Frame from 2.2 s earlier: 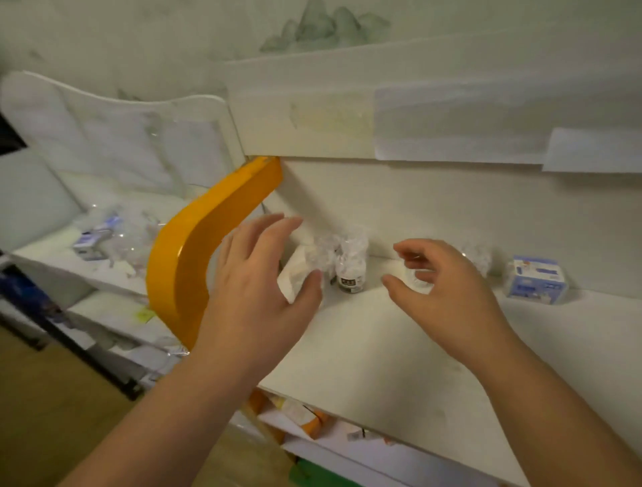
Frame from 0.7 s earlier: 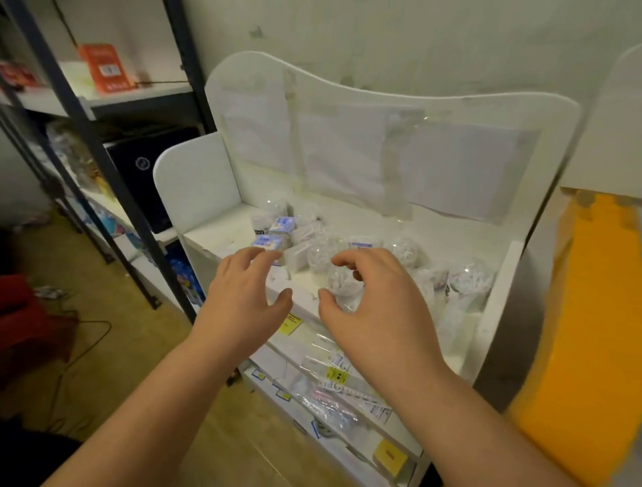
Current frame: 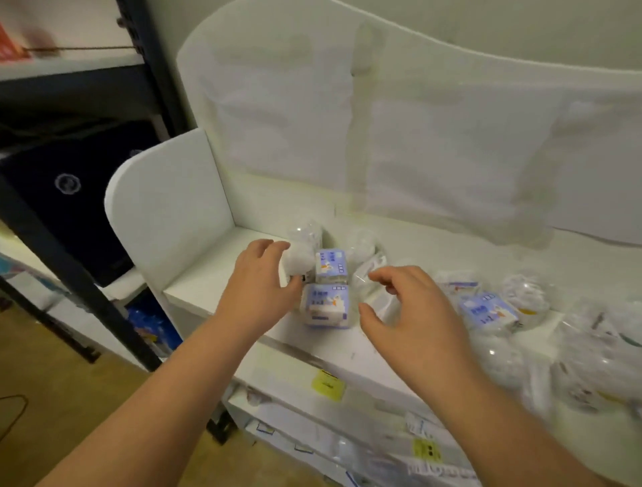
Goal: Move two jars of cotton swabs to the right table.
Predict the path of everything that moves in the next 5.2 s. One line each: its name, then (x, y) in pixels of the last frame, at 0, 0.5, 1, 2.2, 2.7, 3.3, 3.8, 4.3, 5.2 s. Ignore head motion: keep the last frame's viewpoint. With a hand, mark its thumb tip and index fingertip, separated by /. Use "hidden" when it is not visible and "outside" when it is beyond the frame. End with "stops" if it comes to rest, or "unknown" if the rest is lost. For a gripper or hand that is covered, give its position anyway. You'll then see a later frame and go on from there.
cotton swab jar with black label: (298, 261) (278, 253) (236, 243) (492, 223) hidden hidden hidden outside outside
clear domed jar of swabs: (306, 236) (306, 236) (298, 235) outside hidden hidden hidden outside outside
left hand: (297, 275)/(286, 243) (293, 264)/(274, 232) (252, 252)/(231, 214) (510, 238)/(496, 169) unknown
right hand: (361, 305)/(366, 275) (334, 266)/(340, 243) (286, 244)/(300, 219) (626, 263)/outside unknown

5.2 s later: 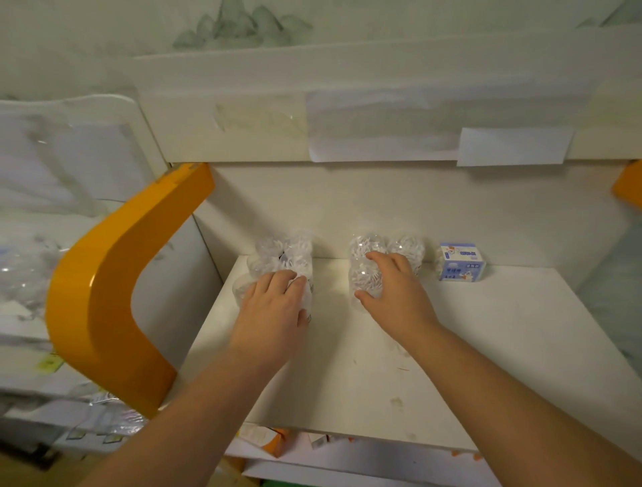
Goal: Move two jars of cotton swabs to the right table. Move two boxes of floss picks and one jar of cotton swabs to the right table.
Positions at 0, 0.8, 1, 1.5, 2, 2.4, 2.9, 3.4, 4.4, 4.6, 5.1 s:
cotton swab jar with black label: hidden hidden hidden hidden hidden (13, 239) (13, 239) (6, 240) outside outside (7, 150)
left hand: (298, 321)/(300, 290) (234, 282)/(216, 236) (140, 282)/(120, 236) outside outside outside outside outside outside outside outside
right hand: (358, 291)/(367, 253) (314, 289)/(324, 251) (263, 287)/(274, 245) (46, 244)/(60, 198) outside outside outside outside outside outside outside

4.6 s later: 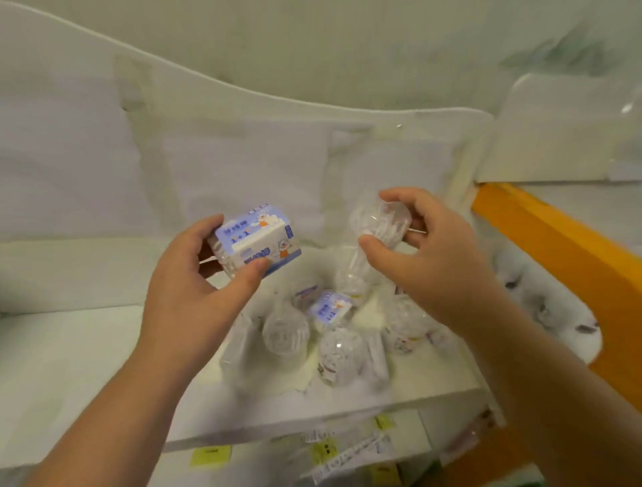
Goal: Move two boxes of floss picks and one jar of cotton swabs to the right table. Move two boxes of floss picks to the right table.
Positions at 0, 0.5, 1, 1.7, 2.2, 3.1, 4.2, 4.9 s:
blue floss pick box: (257, 241) (566, 202) outside outside outside outside outside hidden
cotton swab jar with black label: (378, 226) outside outside (640, 355) outside outside outside hidden
left hand: (260, 263)/(224, 214) (551, 231)/(499, 163) outside outside outside outside outside (534, 376)/(489, 326)
right hand: (362, 237)/(378, 195) outside outside (636, 366)/(609, 326) outside outside outside outside

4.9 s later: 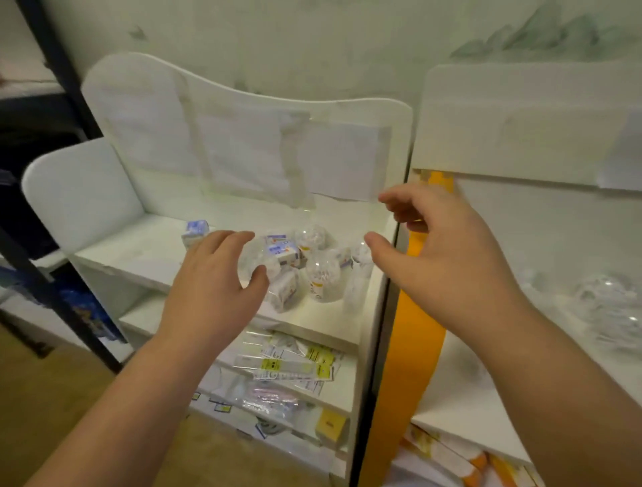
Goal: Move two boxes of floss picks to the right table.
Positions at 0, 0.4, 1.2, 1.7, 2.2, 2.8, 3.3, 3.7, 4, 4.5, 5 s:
blue floss pick box: (196, 232) (196, 232) (196, 232) (190, 237) (149, 221) (143, 203) (213, 187) (291, 178) (422, 195) outside outside
flat clear floss pick box: hidden hidden (210, 249) (210, 249) (197, 256) (177, 226) (228, 206) (350, 189) outside outside outside
left hand: (261, 266)/(250, 230) (210, 269)/(199, 237) (188, 228)/(187, 226) (188, 223)/(185, 227) (142, 200)/(152, 211) (132, 194)/(140, 197) (198, 176)/(217, 178) (277, 170)/(294, 168) (423, 192)/(427, 176) outside outside
right hand: (369, 234)/(375, 193) (278, 255)/(281, 220) (206, 232)/(212, 216) (200, 237)/(203, 221) (207, 252)/(198, 246) (180, 238)/(179, 220) (216, 213)/(241, 211) (366, 203)/(370, 199) outside outside outside

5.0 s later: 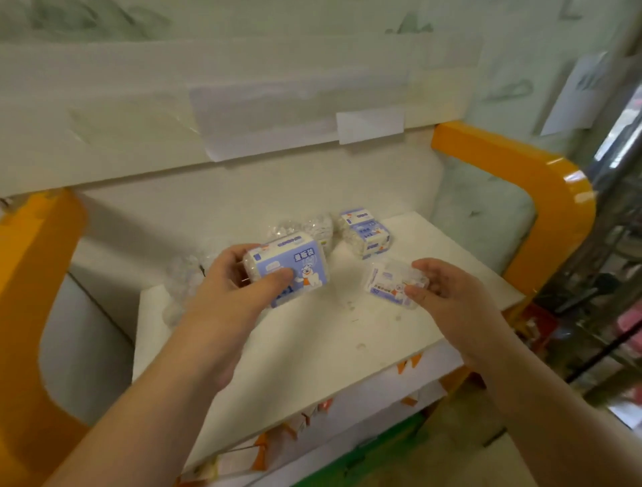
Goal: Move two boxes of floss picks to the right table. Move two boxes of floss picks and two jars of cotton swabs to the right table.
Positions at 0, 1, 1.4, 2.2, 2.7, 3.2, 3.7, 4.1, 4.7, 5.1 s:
blue floss pick box: (287, 268) (395, 257) (394, 259) (401, 258) (392, 260) (389, 253) (393, 248) stops
flat clear floss pick box: (394, 283) (400, 222) (391, 217) (385, 213) (391, 211) stops
left hand: (293, 275)/(273, 251) (403, 273)/(383, 247) (398, 275)/(377, 250) (391, 246)/(382, 260) (375, 247)/(374, 262) (394, 266)/(370, 240) (391, 246)/(361, 219) (265, 241)/(228, 200) outside outside
right hand: (406, 286)/(410, 268) (411, 221)/(404, 211) (403, 216)/(395, 204) (397, 215)/(393, 199) (407, 213)/(404, 196) (416, 221)/(410, 206) (409, 214)/(403, 200) (334, 217)/(327, 189) (13, 311)/(6, 257) outside

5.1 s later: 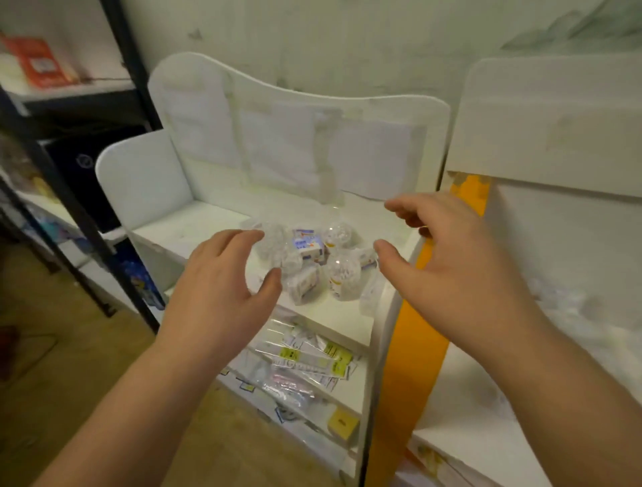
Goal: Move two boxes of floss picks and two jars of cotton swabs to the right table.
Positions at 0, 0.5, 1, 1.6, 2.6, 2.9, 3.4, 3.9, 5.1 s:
clear floss pick box: (251, 230) (251, 230) (250, 225) (218, 218) (257, 178) (339, 181) (601, 250) outside outside
clear domed jar of swabs: (271, 241) (271, 241) (271, 241) (268, 245) (312, 209) (449, 239) outside outside hidden
left hand: (278, 266)/(262, 224) (220, 250)/(217, 224) (249, 235)/(241, 225) (218, 223)/(216, 215) (257, 186)/(251, 176) (327, 185)/(333, 171) (620, 280)/(609, 244) outside outside
right hand: (378, 240)/(381, 200) (250, 242)/(255, 213) (254, 243)/(261, 223) (246, 237)/(264, 213) (253, 193)/(312, 163) (371, 197)/(475, 161) outside outside outside

